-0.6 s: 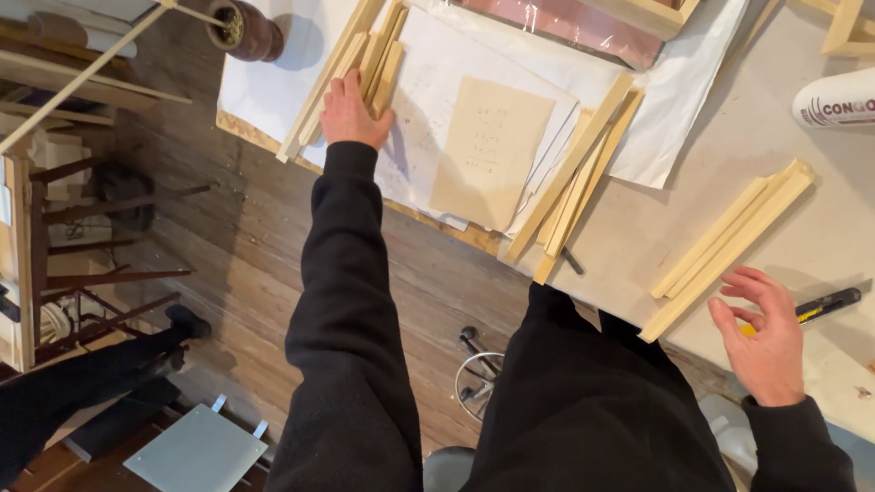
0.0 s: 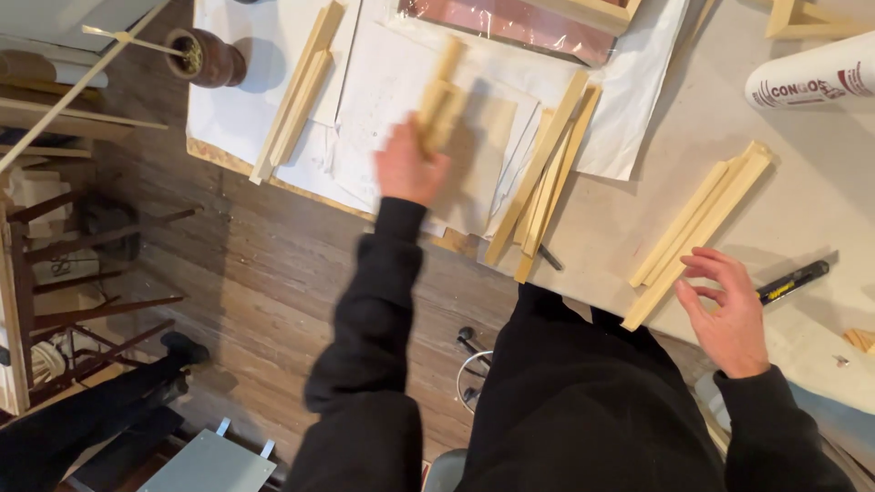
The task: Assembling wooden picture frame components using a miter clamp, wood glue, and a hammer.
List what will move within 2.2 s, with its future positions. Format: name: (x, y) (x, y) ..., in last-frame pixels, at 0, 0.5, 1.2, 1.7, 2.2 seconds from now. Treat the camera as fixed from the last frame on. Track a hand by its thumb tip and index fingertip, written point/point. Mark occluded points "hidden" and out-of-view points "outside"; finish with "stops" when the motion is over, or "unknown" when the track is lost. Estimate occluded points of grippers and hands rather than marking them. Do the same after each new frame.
bundle of light wooden strips: (436, 109) (482, 168) stops
bundle of light wooden strips: (298, 93) (298, 93) (369, 84) (424, 140) (452, 191)
left hand: (433, 156)/(406, 115) (402, 124)/(367, 96) (373, 123)/(354, 86) (431, 158)/(387, 123) (694, 268)/(689, 250)
right hand: (679, 286)/(685, 262) (672, 286)/(678, 263) (676, 289)/(678, 268) (699, 300)/(705, 287) (708, 284)/(718, 278)

